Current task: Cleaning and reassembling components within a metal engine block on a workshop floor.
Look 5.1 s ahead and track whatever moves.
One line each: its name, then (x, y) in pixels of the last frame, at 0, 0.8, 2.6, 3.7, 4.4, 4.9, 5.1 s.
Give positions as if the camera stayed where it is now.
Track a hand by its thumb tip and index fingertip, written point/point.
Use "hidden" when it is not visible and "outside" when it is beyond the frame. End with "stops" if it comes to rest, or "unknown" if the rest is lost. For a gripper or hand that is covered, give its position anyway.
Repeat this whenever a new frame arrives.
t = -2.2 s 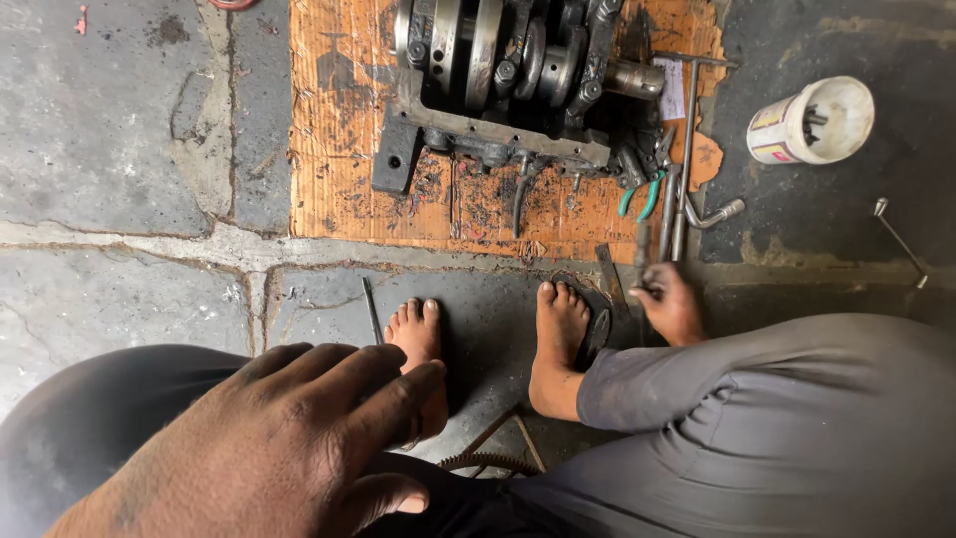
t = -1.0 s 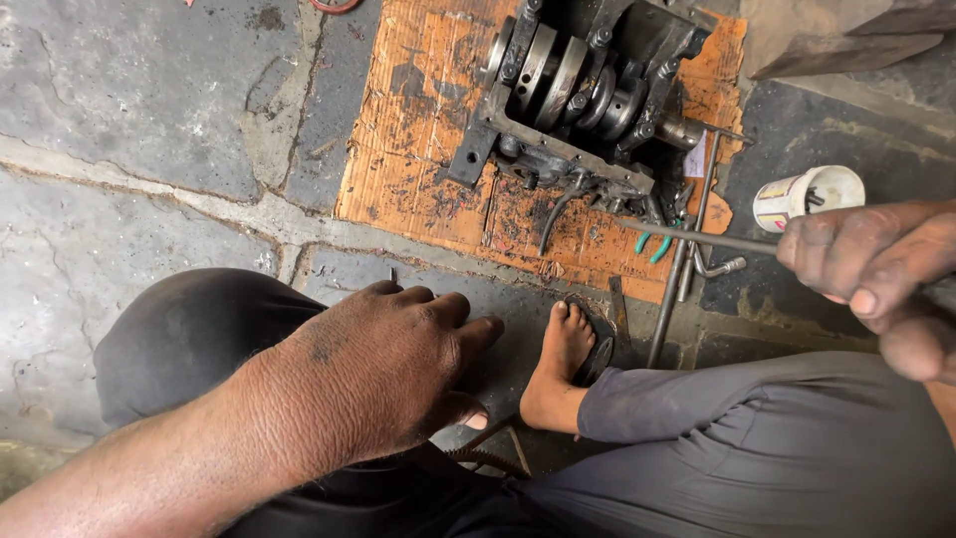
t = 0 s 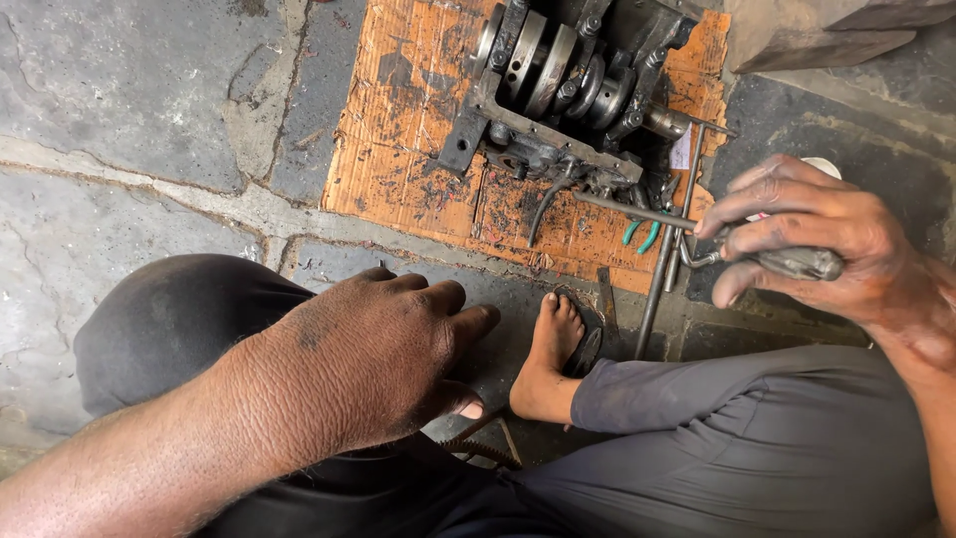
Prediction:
long screwdriver: (705, 229) (695, 241) (576, 435) (753, 304) (649, 309) (669, 286) (666, 290)
steel crankshaft: (575, 78) (575, 78) (575, 78) (575, 78) (575, 78) (559, 76) (553, 74)
left hand: (478, 417)/(474, 321) (477, 415)/(476, 332) (416, 381)/(407, 368) (502, 284)/(498, 207) (466, 3)/(467, 6) (472, 1)/outside outside/(460, 18)
right hand: (725, 310)/(728, 265) (700, 315)/(692, 260) (531, 430)/(529, 441) (765, 377)/(749, 320) (641, 351)/(636, 298) (661, 322)/(666, 280) (661, 328)/(663, 290)

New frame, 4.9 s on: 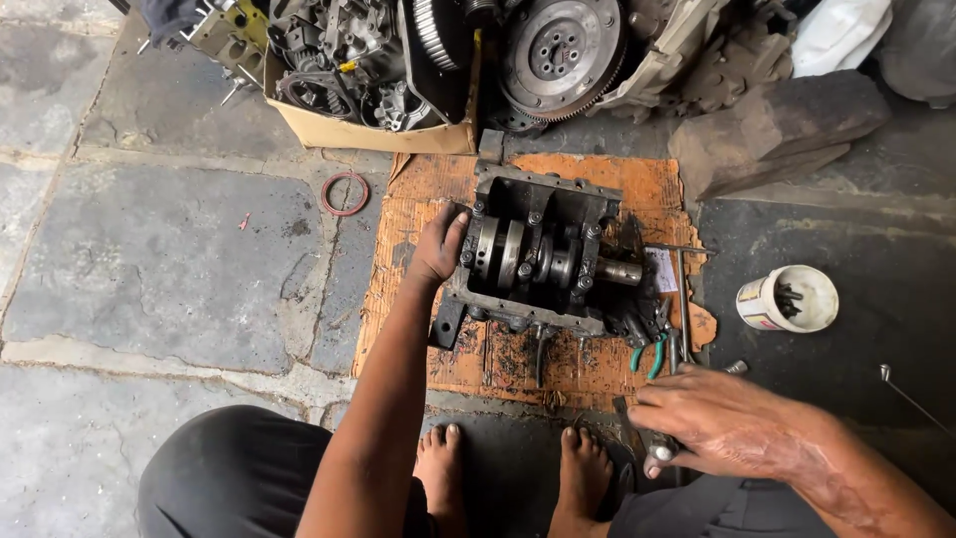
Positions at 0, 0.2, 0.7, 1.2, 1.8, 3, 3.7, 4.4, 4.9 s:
long screwdriver: (651, 439) (652, 442) (659, 439) (675, 443) (680, 439) (652, 432) (664, 435) (654, 432) (654, 426)
steel crankshaft: (538, 257) (536, 253) (540, 249) (561, 244) (582, 240) (564, 247) (539, 251) (534, 254) (527, 251)
left hand: (462, 217)/(454, 205) (466, 205)/(460, 222) (470, 202)/(467, 215) (473, 205)/(472, 227) (469, 209)/(479, 219) (464, 219)/(470, 208) (470, 198)/(460, 241) (469, 195)/(466, 225) (464, 200)/(471, 235)
right hand: (650, 477)/(648, 433) (653, 482)/(652, 441) (663, 481)/(659, 433) (675, 479)/(646, 420) (676, 474)/(654, 423) (651, 474)/(632, 420) (668, 471)/(648, 421) (670, 467)/(654, 424) (664, 466)/(664, 419)

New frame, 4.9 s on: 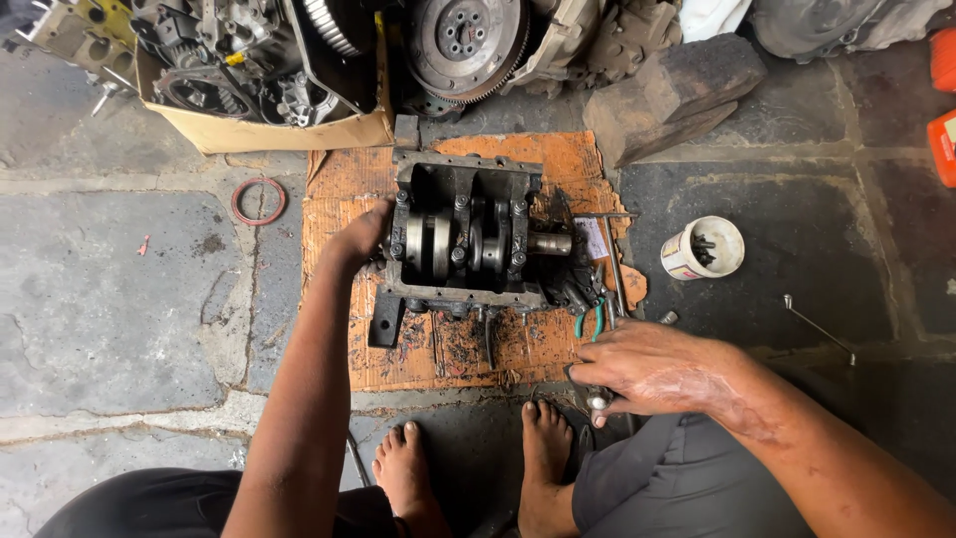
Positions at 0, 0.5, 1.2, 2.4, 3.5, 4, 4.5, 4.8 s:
long screwdriver: (592, 393) (595, 392) (608, 397) (611, 398) stops
left hand: (385, 196)/(400, 230) (366, 202)/(384, 200) (389, 199)/(403, 219) (384, 188)/(384, 226) stops
right hand: (605, 430)/(600, 385) (609, 431)/(595, 386) (618, 434)/(598, 393) (620, 428)/(591, 385) stops

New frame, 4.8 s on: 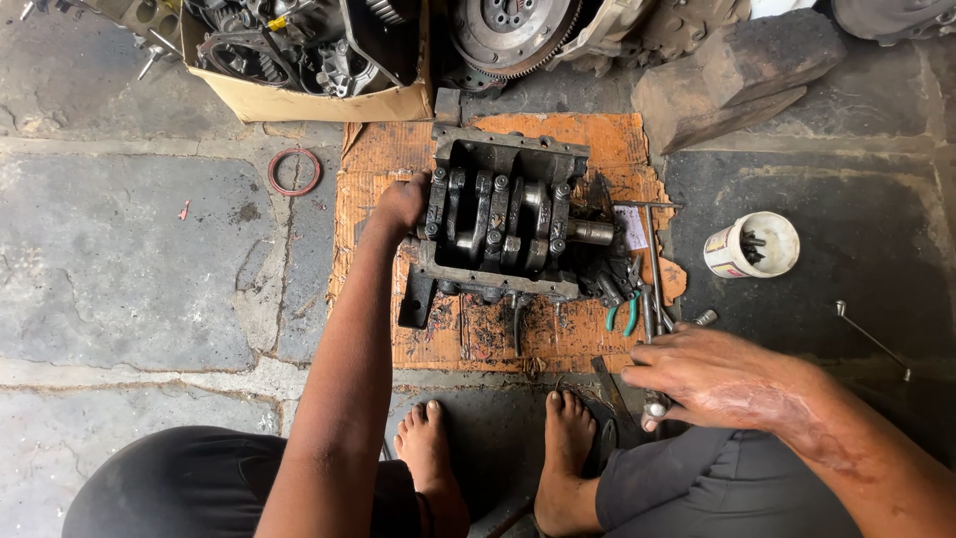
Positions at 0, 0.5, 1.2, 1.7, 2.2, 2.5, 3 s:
long screwdriver: (653, 399) (653, 400) (704, 351) (669, 298) (698, 297) (631, 307) (568, 288)
steel crankshaft: (500, 214) (500, 214) (503, 218) (514, 224) (516, 226) (516, 225) (524, 224)
right hand: (660, 427)/(629, 384) (662, 426)/(632, 382) (702, 388)/(685, 341) (685, 385)/(680, 339) (713, 373)/(711, 327) (657, 393)/(636, 351) (618, 368)/(581, 336)

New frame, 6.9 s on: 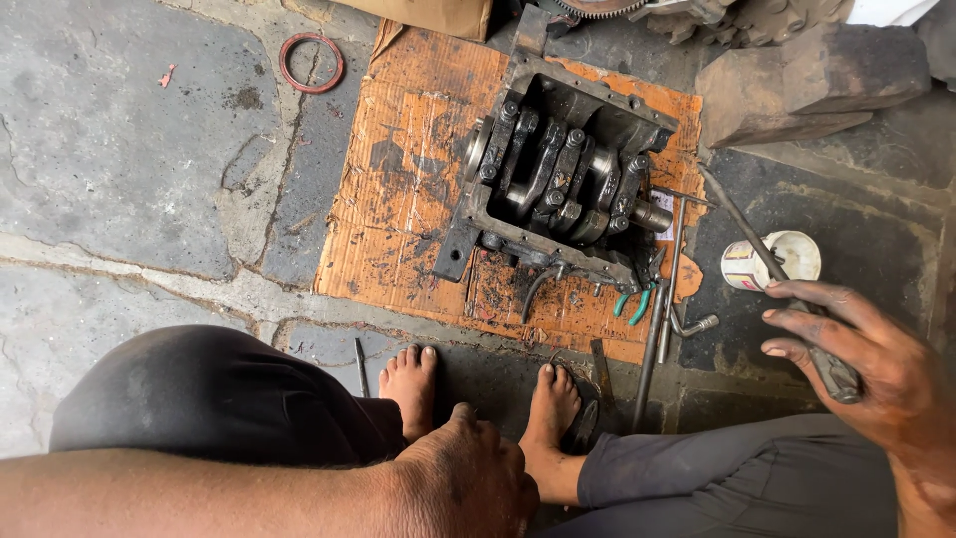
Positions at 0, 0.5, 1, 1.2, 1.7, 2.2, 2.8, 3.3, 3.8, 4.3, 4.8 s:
long screwdriver: (781, 281) (795, 299) (875, 324) (889, 338) (953, 374) hidden hidden hidden hidden hidden hidden
flat metal scraper blade: (602, 371) (602, 371) (602, 371) (602, 371) (602, 371) (602, 371) (591, 358) (629, 354) (709, 346) (564, 279) (550, 269)
left hand: outside outside/(487, 485) (490, 536)/(492, 452) (487, 511)/(483, 432) (496, 485)/(488, 414) (485, 472)/(467, 415) (481, 451)/(471, 389) (472, 431)/(447, 386) (638, 329)/(647, 311) (583, 234)/(582, 241) (581, 227)/(579, 236)
right hand: (769, 356)/(769, 321) (784, 363)/(795, 325) (845, 339)/(882, 313) (868, 331)/(909, 301) (948, 333)/outside (702, 372)/(709, 358) (755, 402)/(760, 383) unknown

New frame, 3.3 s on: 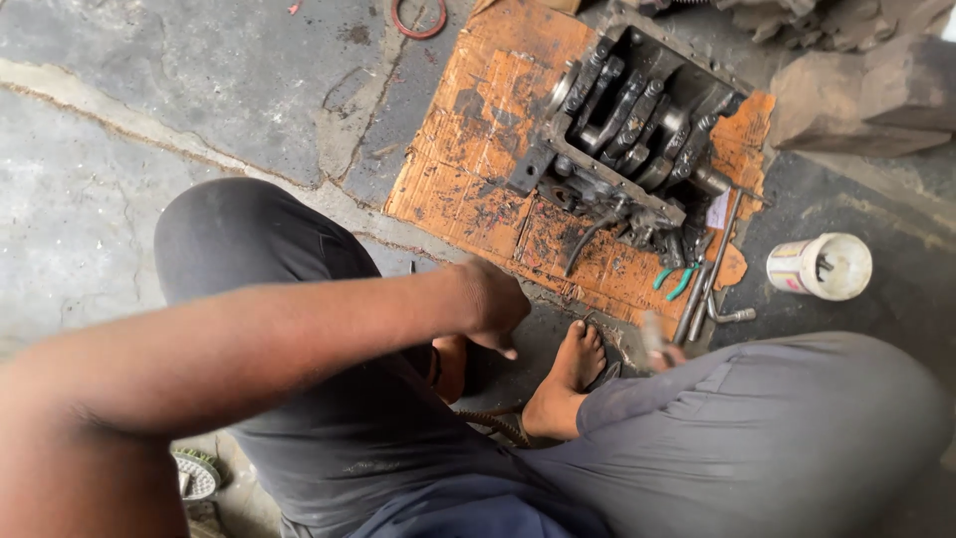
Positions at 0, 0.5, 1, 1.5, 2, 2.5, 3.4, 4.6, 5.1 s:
flat metal scraper blade: (674, 323) (763, 285) (624, 254) (616, 239) (617, 227) (600, 250) (616, 231) (625, 222) (646, 235)
left hand: (511, 363)/(493, 325) (689, 287)/(699, 285) (644, 225)/(641, 236) (644, 216)/(639, 228) (636, 215)/(633, 236) (612, 221)/(607, 229) (616, 212)/(608, 217) (629, 206)/(618, 223) (648, 225)/(657, 233)

